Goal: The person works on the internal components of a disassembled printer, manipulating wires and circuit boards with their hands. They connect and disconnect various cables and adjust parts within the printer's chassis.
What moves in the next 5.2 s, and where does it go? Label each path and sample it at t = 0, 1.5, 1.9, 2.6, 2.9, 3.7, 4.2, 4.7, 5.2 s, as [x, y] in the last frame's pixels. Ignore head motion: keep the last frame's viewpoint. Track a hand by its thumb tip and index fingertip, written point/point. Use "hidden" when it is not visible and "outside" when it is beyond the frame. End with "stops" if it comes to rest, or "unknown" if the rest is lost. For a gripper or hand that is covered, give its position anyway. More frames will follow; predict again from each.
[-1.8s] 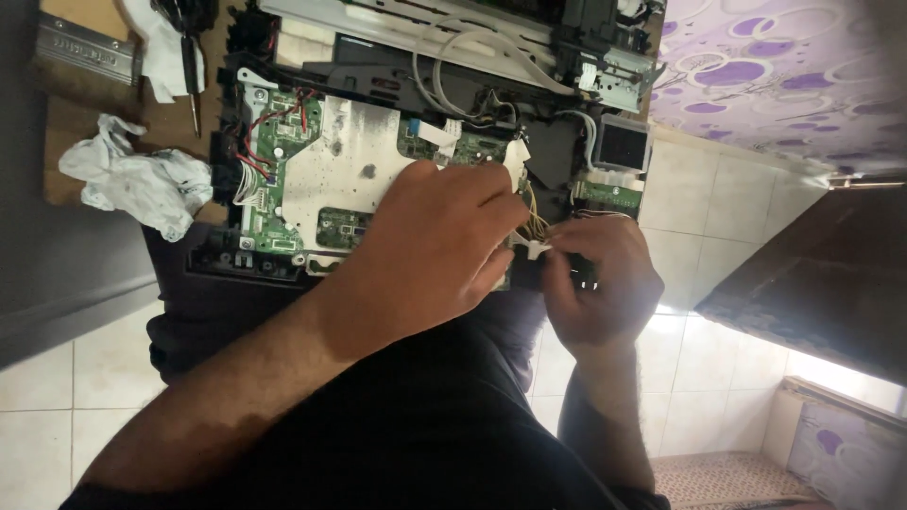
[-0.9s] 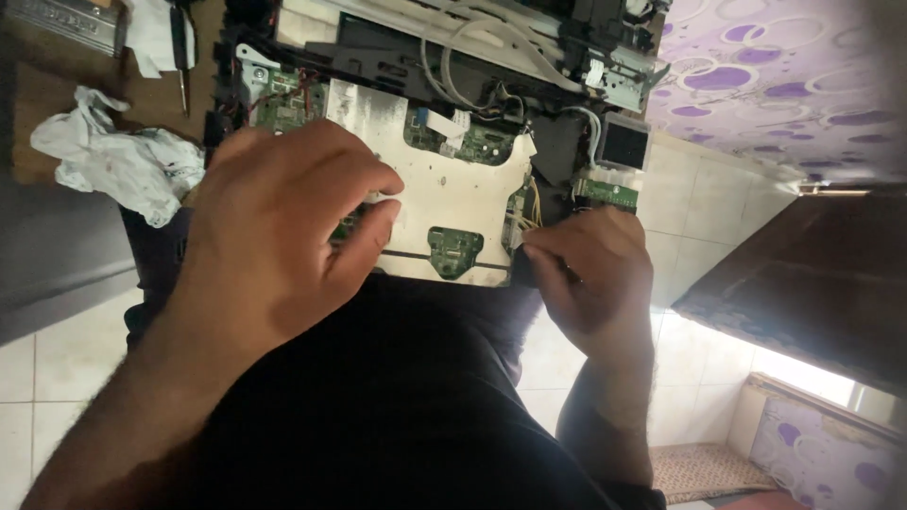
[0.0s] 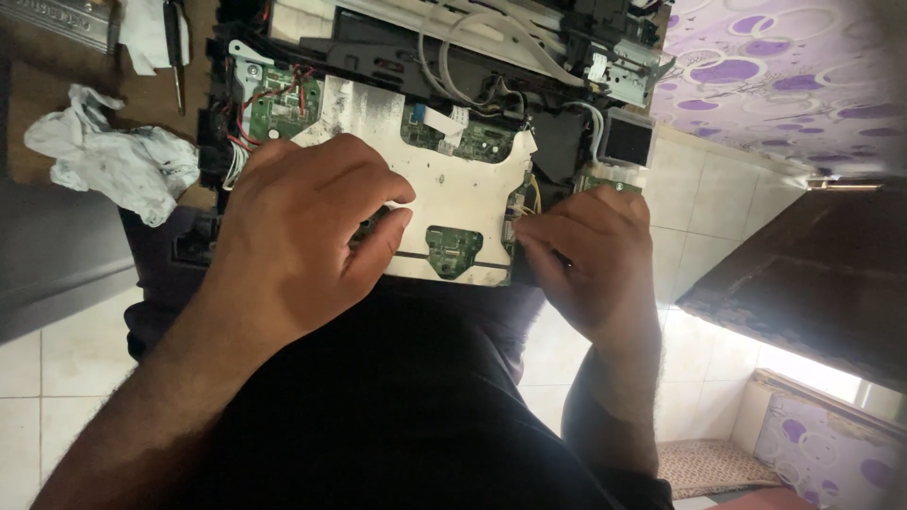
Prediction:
disassembled printer chassis: [432, 120] [432, 120] [432, 120] [432, 120] [432, 120] [462, 101] [460, 102] [417, 128] [417, 128]
left hand: [404, 214]/[403, 201] [406, 210]/[401, 193] [405, 213]/[404, 198] [85, 232]/[112, 252] [246, 201]/[255, 210] [118, 93]/outside [168, 104]/outside [113, 39]/outside [127, 27]/outside
right hand: [516, 226]/[519, 237] [509, 219]/[522, 249] [522, 229]/[528, 234] [545, 224]/[561, 205] [549, 223]/[572, 189] [432, 146]/[439, 40] [680, 242]/[644, 142] [677, 235]/[697, 192] [543, 195]/[556, 181]

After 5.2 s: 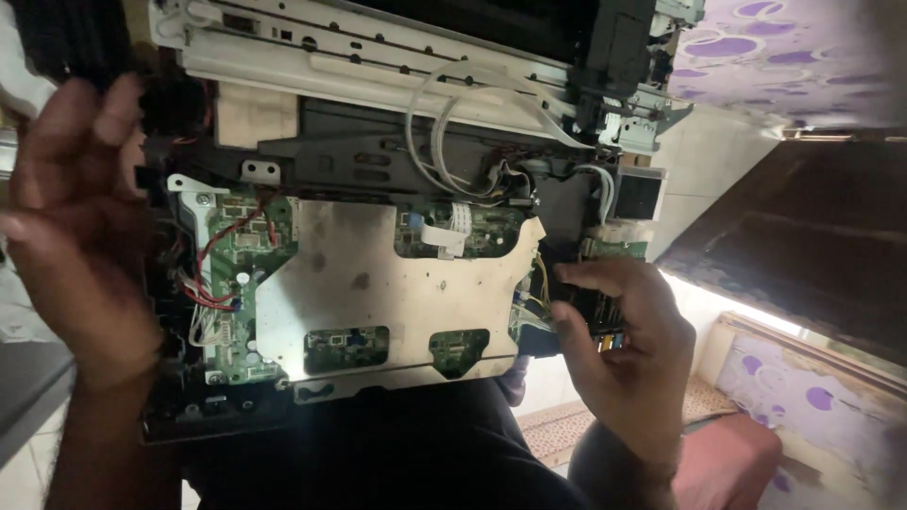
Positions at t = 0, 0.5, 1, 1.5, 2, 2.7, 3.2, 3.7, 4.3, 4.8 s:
left hand: [17, 232]/[80, 97] [33, 215]/[83, 106] [50, 214]/[81, 102] [54, 206]/[79, 100] [60, 206]/[74, 96] [99, 194]/[87, 91] [108, 192]/[94, 95] [125, 198]/[124, 97] [129, 188]/[113, 101] [129, 189]/[115, 95]
right hand: [556, 297]/[569, 279] [534, 299]/[552, 288] [522, 301]/[532, 310] [529, 295]/[538, 316] [520, 290]/[530, 314] [516, 296]/[534, 326] [510, 286]/[520, 312] [524, 315]/[533, 312] [535, 302]/[538, 307] [531, 305]/[533, 312]

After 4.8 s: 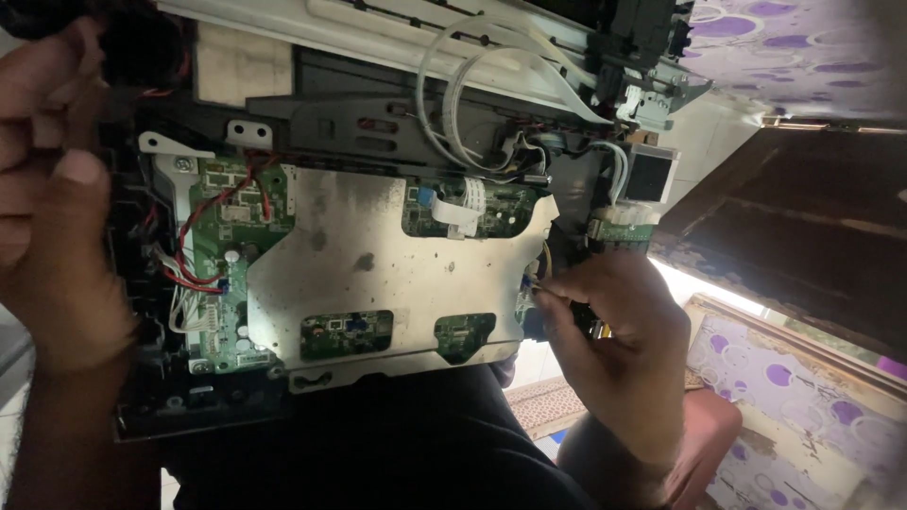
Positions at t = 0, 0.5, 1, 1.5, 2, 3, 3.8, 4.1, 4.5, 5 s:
left hand: [89, 151]/[67, 36] [88, 153]/[62, 44] [89, 156]/[52, 44] [82, 157]/[51, 53] [86, 148]/[67, 38] [77, 157]/[47, 42] [78, 155]/[46, 50] [73, 154]/[37, 50] [73, 152]/[47, 42] [77, 155]/[43, 49]
right hand: [540, 291]/[542, 298] [536, 284]/[535, 298] [530, 285]/[525, 282] [526, 284]/[524, 290] [520, 282]/[530, 294] [521, 285]/[522, 291] [518, 285]/[528, 295] [523, 282]/[532, 286] [528, 278]/[531, 284] [519, 281]/[533, 288]

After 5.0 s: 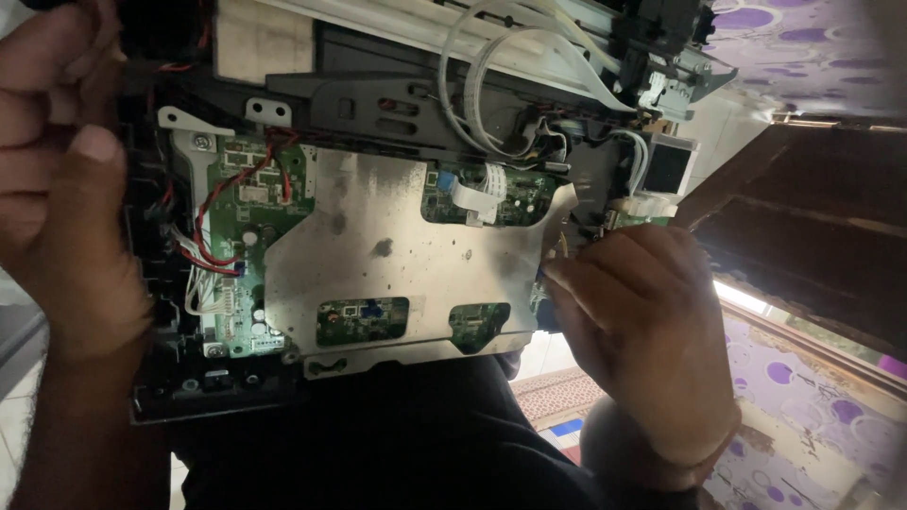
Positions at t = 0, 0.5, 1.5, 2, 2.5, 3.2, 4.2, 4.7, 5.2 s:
yellow wire bundle with white connector: [561, 246] [563, 246] [566, 247] [569, 259] [604, 253] [564, 266] [559, 266] stops
left hand: [102, 135]/[69, 24] [107, 132]/[74, 20] [109, 128]/[77, 19] [124, 133]/[84, 23] [119, 139]/[83, 21] [121, 116]/[85, 12] [116, 131]/[83, 13] [105, 129]/[85, 10] [114, 125]/[53, 19]
right hand: [540, 274]/[554, 281] [543, 281]/[557, 287] [547, 267]/[560, 285] [579, 264]/[597, 233] [599, 268]/[611, 240] [568, 266]/[573, 273] [566, 259]/[569, 273] [558, 254]/[569, 272] [559, 258]/[565, 274]

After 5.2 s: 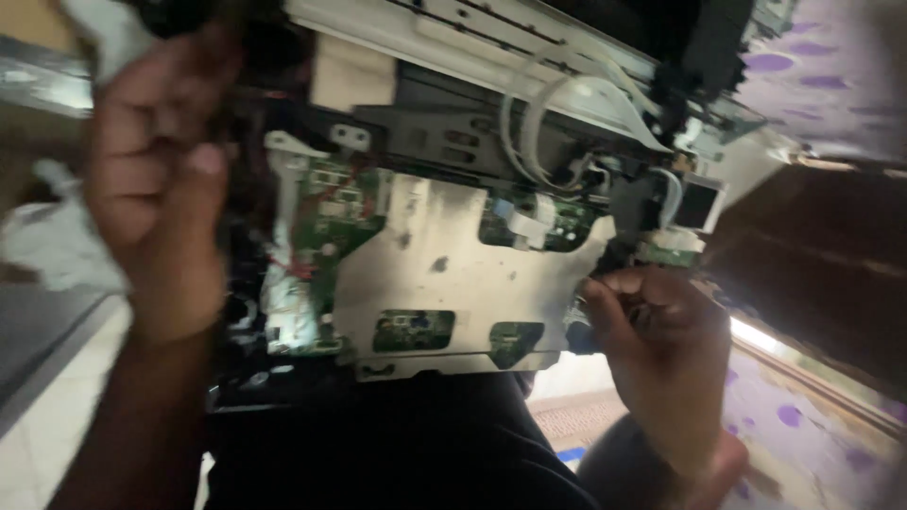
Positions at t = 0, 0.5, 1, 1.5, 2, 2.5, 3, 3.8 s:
paintbrush with red-tipped wooden handle: [35, 50] [35, 50] [35, 50] outside outside [368, 448] outside [535, 399]
left hand: [217, 146]/[177, 53] [159, 173]/[113, 24] [92, 198]/[23, 162] [161, 114]/[2, 13] [152, 100]/[3, 3] [294, 489]/[332, 378] [257, 433]/[117, 324] [343, 406]/[195, 283]
right hand: [589, 284]/[594, 300] [589, 286]/[605, 279] [668, 299]/[682, 292] [687, 309]/[701, 302] [709, 297]/[726, 282] [658, 496]/[802, 394] [443, 448]/[431, 486] [482, 386]/[486, 360]

